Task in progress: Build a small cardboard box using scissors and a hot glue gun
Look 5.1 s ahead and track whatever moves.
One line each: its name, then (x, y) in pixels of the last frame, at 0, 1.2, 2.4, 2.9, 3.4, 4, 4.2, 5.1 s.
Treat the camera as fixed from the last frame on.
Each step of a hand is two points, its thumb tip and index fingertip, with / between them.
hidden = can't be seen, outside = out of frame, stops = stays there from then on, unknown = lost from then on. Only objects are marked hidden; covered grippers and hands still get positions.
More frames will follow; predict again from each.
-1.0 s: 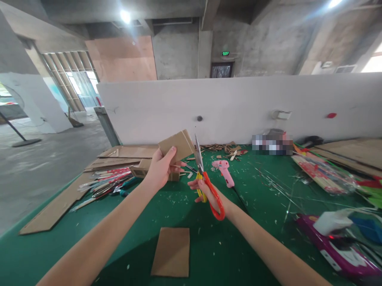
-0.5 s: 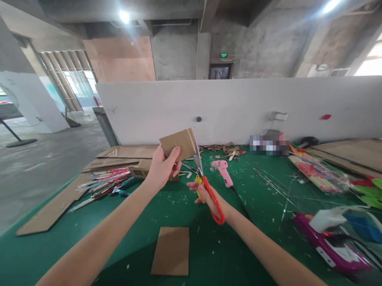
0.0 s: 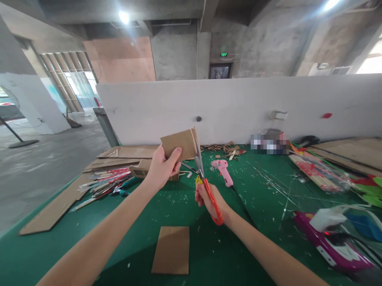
scissors with red and yellow handles: (202, 176) (204, 178) hidden (208, 180) (210, 180) (226, 171) (230, 168) (231, 167)
small cardboard panel with printed arrows: (179, 145) (181, 149) (187, 155) (186, 154) (187, 159) (181, 182) (183, 193) (192, 197)
left hand: (182, 148)/(178, 150) (185, 151)/(180, 152) (190, 156)/(185, 159) (189, 156)/(185, 159) (190, 160)/(187, 162) (183, 179)/(185, 171) (188, 193)/(185, 187) unknown

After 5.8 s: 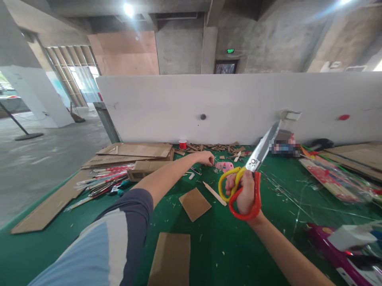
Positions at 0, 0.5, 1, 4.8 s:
scissors with red and yellow handles: (250, 168) (248, 170) (247, 170) (234, 175)
left hand: (210, 168)/(213, 166) (210, 165)/(208, 164) (197, 154)/(195, 153) (203, 148)/(200, 145)
right hand: (247, 169)/(232, 186) (243, 172)/(231, 187) (242, 171)/(230, 188) (224, 178)/(219, 190)

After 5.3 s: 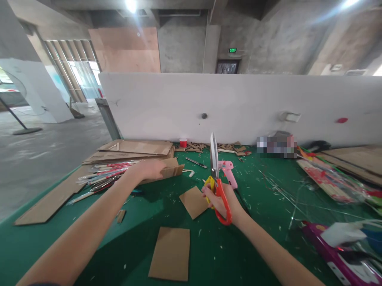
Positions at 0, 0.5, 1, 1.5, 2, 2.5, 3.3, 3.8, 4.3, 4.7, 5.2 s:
scissors with red and yellow handles: (217, 177) (232, 177) (221, 179) (203, 182) (205, 179) (199, 170) (199, 170) (199, 170) (191, 164) stops
small cardboard panel with printed arrows: (194, 202) (194, 202) (194, 202) (194, 202) (194, 202) (194, 202) (195, 193) (186, 169) (187, 172) (183, 169) (180, 166)
partly built cardboard box: (167, 168) (175, 155) (173, 141) (174, 159) (170, 174) stops
left hand: (163, 178)/(167, 173) (163, 160)/(169, 164) (158, 148)/(164, 147) (156, 167)/(164, 164) (156, 167)/(163, 168) (154, 166)/(167, 160) (198, 200)/(198, 183) (181, 174)/(189, 164) (180, 177)/(188, 170) (177, 174)/(183, 167) (176, 170)/(180, 164)
right hand: (202, 189)/(205, 192) (214, 180)/(222, 193) (206, 186)/(214, 190) (209, 187)/(211, 184) (206, 195)/(210, 193) (208, 184)/(201, 180) (209, 198)/(202, 197) (213, 185)/(207, 179) (204, 170)/(201, 170) (201, 171)/(199, 169) (208, 184)/(198, 171)

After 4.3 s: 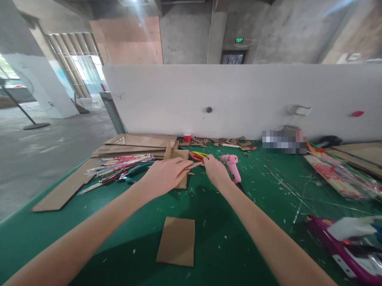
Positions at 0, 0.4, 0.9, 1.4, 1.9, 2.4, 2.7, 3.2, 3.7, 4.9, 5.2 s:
small cardboard panel with printed arrows: (192, 165) (188, 162) (185, 159) (174, 157) (149, 136) (156, 137) (162, 146) (171, 151) (177, 148) (191, 177) (192, 178)
partly built cardboard box: (177, 164) (177, 164) (177, 164) (176, 173) (162, 152) (171, 152) (168, 165) (173, 171) (175, 168) stops
pink hot glue gun: (232, 164) (232, 164) (232, 164) (232, 164) (232, 164) (232, 164) (232, 164) (232, 164) (232, 164) (233, 189) (233, 186)
left hand: (186, 169)/(193, 163) (183, 166)/(188, 160) (182, 163)/(186, 157) (176, 161)/(173, 157) (156, 139)/(153, 140) (162, 139)/(162, 140) (166, 148)/(163, 152) (170, 157)/(167, 163) (177, 146)/(179, 143) (191, 174)/(192, 171) (192, 174)/(194, 172)
right hand: (209, 164)/(205, 163) (206, 165)/(203, 163) (213, 177)/(203, 165) (218, 182)/(211, 176) (221, 178)/(213, 174) (179, 172)/(178, 174) (197, 166)/(195, 165) (214, 169)/(212, 170) (243, 151)/(251, 133) (222, 195)/(222, 203) (222, 191)/(226, 201)

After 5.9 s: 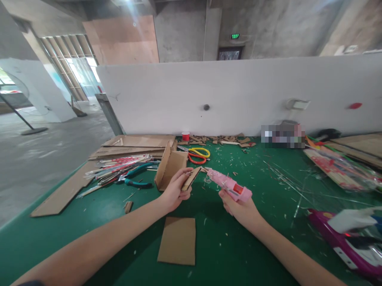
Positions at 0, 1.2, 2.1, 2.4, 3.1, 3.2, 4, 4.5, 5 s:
small cardboard panel with printed arrows: (191, 178) (192, 176) (191, 177) (192, 177) (192, 178) (192, 177) (191, 177) (192, 177) (196, 170)
pink hot glue gun: (230, 184) (222, 199) (224, 191) (228, 187) (227, 189) (226, 190) (220, 204) (220, 205) (255, 176)
right hand: (218, 190)/(225, 199) (211, 206)/(224, 213) (214, 199)/(225, 207) (217, 194)/(227, 203) (216, 197)/(226, 205) (215, 198)/(226, 207) (210, 212)/(225, 217) (211, 213)/(225, 218) (243, 181)/(236, 182)

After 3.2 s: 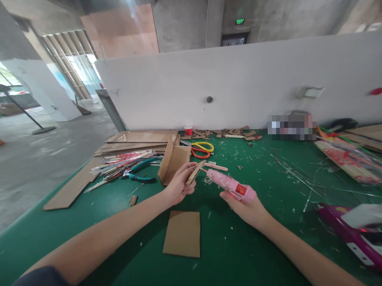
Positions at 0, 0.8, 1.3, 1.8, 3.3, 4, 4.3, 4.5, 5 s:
small cardboard panel with printed arrows: (195, 172) (195, 171) (195, 171) (199, 164) (202, 161) stops
pink hot glue gun: (231, 184) (225, 198) (225, 199) (263, 169) (237, 190) (238, 189) (238, 188) (239, 187) (242, 183)
right hand: (219, 193)/(231, 201) (215, 206)/(230, 211) (215, 208)/(230, 213) (249, 174)/(242, 175) (222, 196)/(231, 206) (223, 194)/(234, 206) (224, 194)/(233, 205) (224, 192)/(233, 205) (227, 188)/(238, 202)

